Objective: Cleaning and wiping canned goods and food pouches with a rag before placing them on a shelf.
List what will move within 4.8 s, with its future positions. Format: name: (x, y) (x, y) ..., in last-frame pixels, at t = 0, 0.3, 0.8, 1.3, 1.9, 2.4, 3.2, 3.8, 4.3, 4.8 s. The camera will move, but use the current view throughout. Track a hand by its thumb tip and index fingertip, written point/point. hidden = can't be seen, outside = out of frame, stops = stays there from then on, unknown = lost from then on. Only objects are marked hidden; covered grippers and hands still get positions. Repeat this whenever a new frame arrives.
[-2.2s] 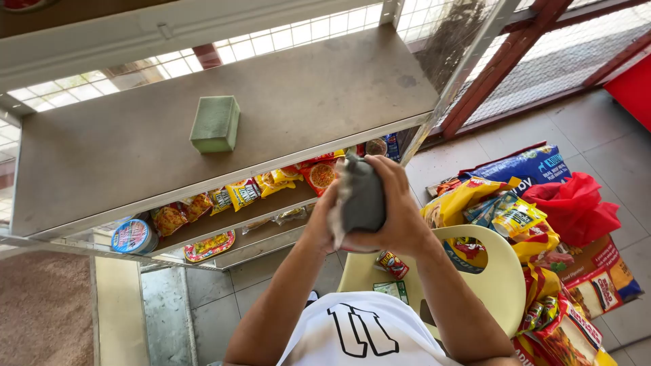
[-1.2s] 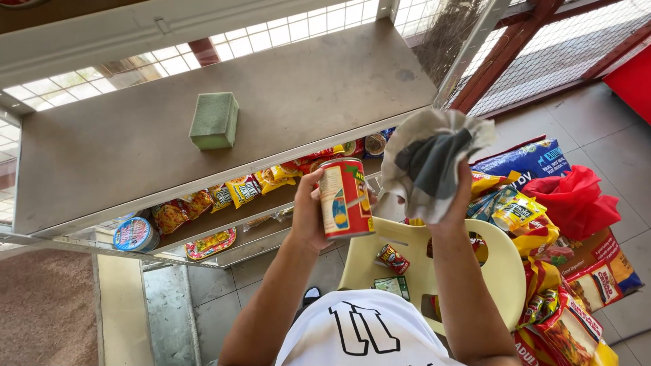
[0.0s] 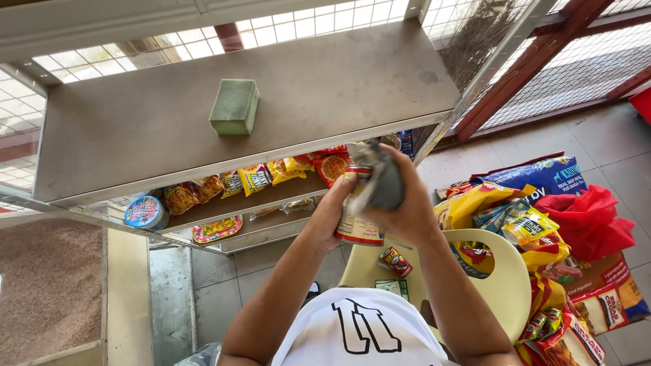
red cream corn can: (358, 216) (354, 218) (359, 195) (371, 212) (357, 219) (367, 217) (364, 212) (351, 216) (367, 216) (359, 194)
gray rag: (377, 180) (371, 188) (438, 169) (407, 157) (381, 184) (397, 162) (395, 173) (373, 189) (388, 165) (428, 187)
left hand: (357, 172)/(364, 174) (356, 179)/(362, 176) (339, 152)/(368, 169) (361, 170)/(374, 184) (356, 164)/(369, 183) (361, 170)/(375, 191) (364, 179)/(364, 176) (359, 173)/(358, 174) (366, 175)/(369, 177) (341, 159)/(365, 171)
right hand: (360, 213)/(382, 147) (355, 231)/(376, 149) (450, 167)/(449, 155) (380, 171)/(415, 134) (356, 223)/(383, 150) (370, 181)/(396, 153) (364, 195)/(398, 143) (358, 236)/(374, 152) (371, 187)/(384, 163) (442, 195)/(430, 179)

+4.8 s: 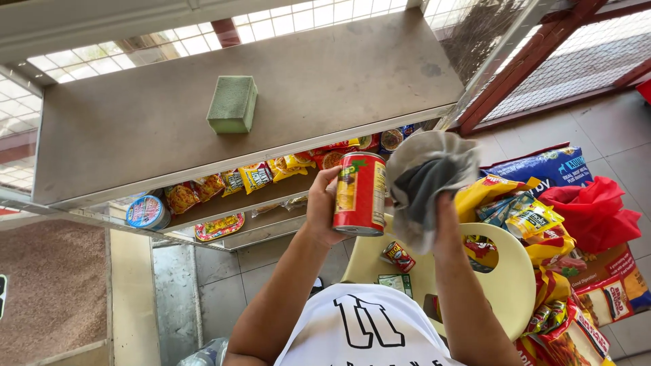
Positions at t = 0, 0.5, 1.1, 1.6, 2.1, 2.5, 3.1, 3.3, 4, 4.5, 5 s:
red cream corn can: (360, 194) (365, 212) (373, 213) (373, 211) (362, 196) (355, 206) (370, 216) (369, 218) (369, 217) (370, 216) (363, 230)
gray rag: (430, 185) (391, 179) (402, 168) (417, 142) (395, 191) (381, 190) (396, 166) (391, 172) (368, 194) (400, 171) (382, 183)
left hand: (341, 158)/(365, 171) (356, 172)/(370, 180) (368, 179)/(372, 177) (367, 189)/(368, 174) (351, 171)/(365, 174) (360, 174)/(366, 175) (362, 178)/(373, 182) (363, 177)/(374, 181) (348, 163)/(367, 175) (369, 174)/(375, 178) (366, 178)/(373, 176)
right hand: (445, 193)/(432, 177) (362, 196)/(395, 145) (377, 179)/(398, 156) (389, 146)/(414, 129) (366, 224)/(408, 152) (361, 228)/(402, 149) (368, 202)/(407, 135) (361, 209)/(395, 145) (352, 244)/(385, 162) (373, 184)/(400, 158) (362, 226)/(384, 152)

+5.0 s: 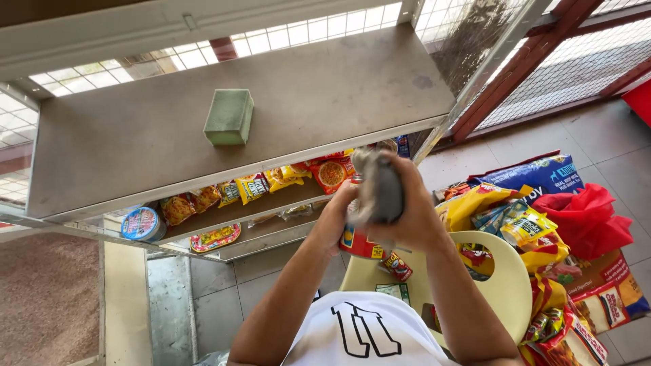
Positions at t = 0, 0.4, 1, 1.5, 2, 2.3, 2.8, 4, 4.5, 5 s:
red cream corn can: (360, 234) (368, 209) (358, 210) (360, 207) (347, 206) (354, 217) (361, 196) (371, 204) (375, 208) (364, 191)
gray rag: (378, 187) (417, 138) (385, 192) (388, 178) (370, 199) (376, 198) (444, 173) (406, 164) (440, 133) (412, 178)
left hand: (363, 181)/(370, 180) (359, 184)/(365, 180) (362, 186)/(357, 182) (351, 170)/(359, 187) (351, 178)/(352, 171) (359, 185)/(358, 172) (338, 159)/(369, 170) (363, 171)/(373, 177) (359, 178)/(377, 185) (352, 169)/(360, 173)
right hand: (359, 230)/(380, 156) (396, 144)/(415, 131) (358, 210)/(383, 158) (357, 195)/(378, 162) (349, 232)/(368, 162) (359, 226)/(372, 162) (485, 149)/(463, 153) (381, 163)/(402, 153) (415, 124)/(438, 122) (397, 197)/(404, 174)

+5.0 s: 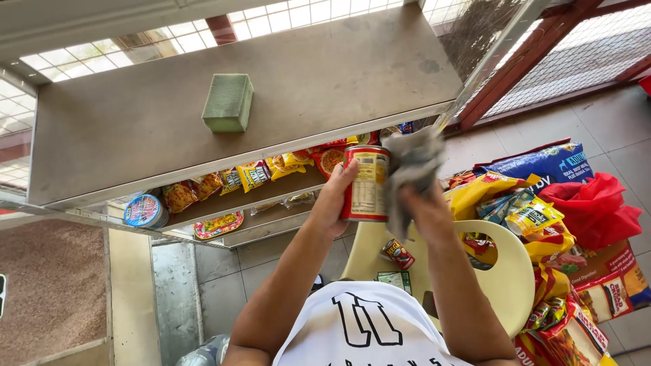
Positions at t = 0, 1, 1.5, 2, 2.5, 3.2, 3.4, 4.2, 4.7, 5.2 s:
red cream corn can: (365, 184) (365, 193) (369, 202) (355, 191) (348, 207) (351, 216) (349, 218) (344, 197) (356, 201) (336, 195)
gray rag: (414, 171) (403, 155) (415, 141) (423, 171) (370, 191) (375, 179) (371, 181) (371, 196) (388, 164) (360, 196)
left hand: (352, 161)/(361, 165) (351, 157)/(370, 170) (359, 171)/(365, 169) (333, 154)/(356, 169) (351, 164)/(363, 169) (348, 170)/(364, 184) (350, 178)/(362, 173) (331, 167)/(356, 169) (343, 164)/(361, 171) (337, 155)/(347, 153)
right hand: (399, 189)/(406, 167) (378, 160)/(395, 150) (381, 137)/(412, 116) (455, 146)/(429, 145) (351, 235)/(376, 146) (352, 212)/(380, 142) (343, 217)/(380, 136) (343, 225)/(377, 147) (364, 173)/(389, 140) (339, 241)/(361, 153)

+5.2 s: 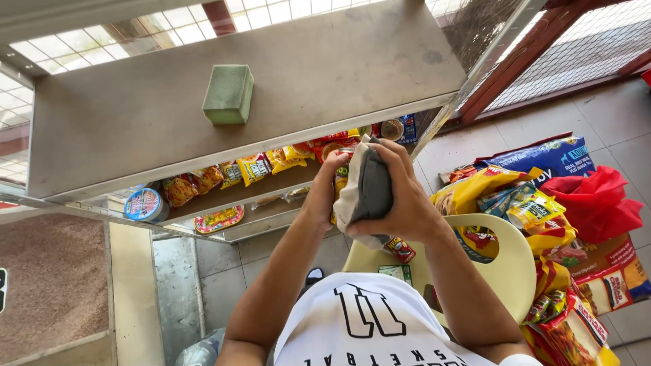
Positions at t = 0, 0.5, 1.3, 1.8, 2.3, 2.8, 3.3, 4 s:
red cream corn can: (341, 189) (361, 207) (351, 180) (364, 200) (365, 195) (362, 181) (362, 173) (370, 188)
gray rag: (366, 190) (389, 170) (371, 194) (397, 171) (398, 162) (433, 150) (419, 168) (407, 155)
left hand: (342, 149)/(352, 147) (357, 164)/(365, 165) (344, 163)/(354, 164) (345, 147)/(368, 160) (348, 156)/(364, 176) (333, 158)/(367, 162) (336, 156)/(362, 155) (358, 167)/(371, 165)
right hand: (345, 235)/(368, 147) (365, 186)/(388, 139) (347, 220)/(374, 143) (371, 171)/(391, 149) (368, 169)/(385, 145) (446, 125)/(439, 116) (424, 185)/(408, 165) (382, 161)/(397, 146)

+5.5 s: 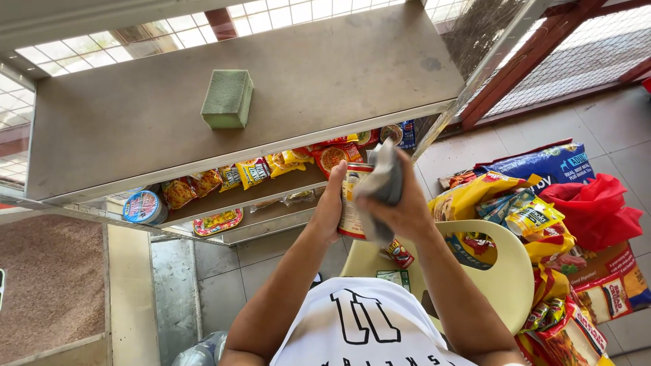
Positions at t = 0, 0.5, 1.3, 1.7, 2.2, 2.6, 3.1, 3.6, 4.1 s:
red cream corn can: (354, 205) (362, 203) (370, 204) (357, 190) (348, 193) (350, 199) (362, 199) (345, 188) (340, 204)
gray rag: (380, 186) (398, 176) (426, 143) (404, 176) (369, 187) (374, 175) (391, 143) (409, 166) (363, 198)
left hand: (341, 158)/(368, 174) (343, 154)/(372, 173) (361, 179)/(363, 172) (327, 152)/(358, 167) (337, 162)/(349, 163) (348, 161)/(355, 159) (354, 170)/(352, 163) (319, 156)/(352, 164) (326, 154)/(359, 174)
right hand: (350, 202)/(383, 145) (365, 183)/(392, 152) (410, 132)/(422, 138) (376, 206)/(382, 162) (347, 233)/(374, 150) (351, 200)/(381, 129) (363, 159)/(392, 119) (414, 166)/(402, 147) (351, 237)/(365, 158)

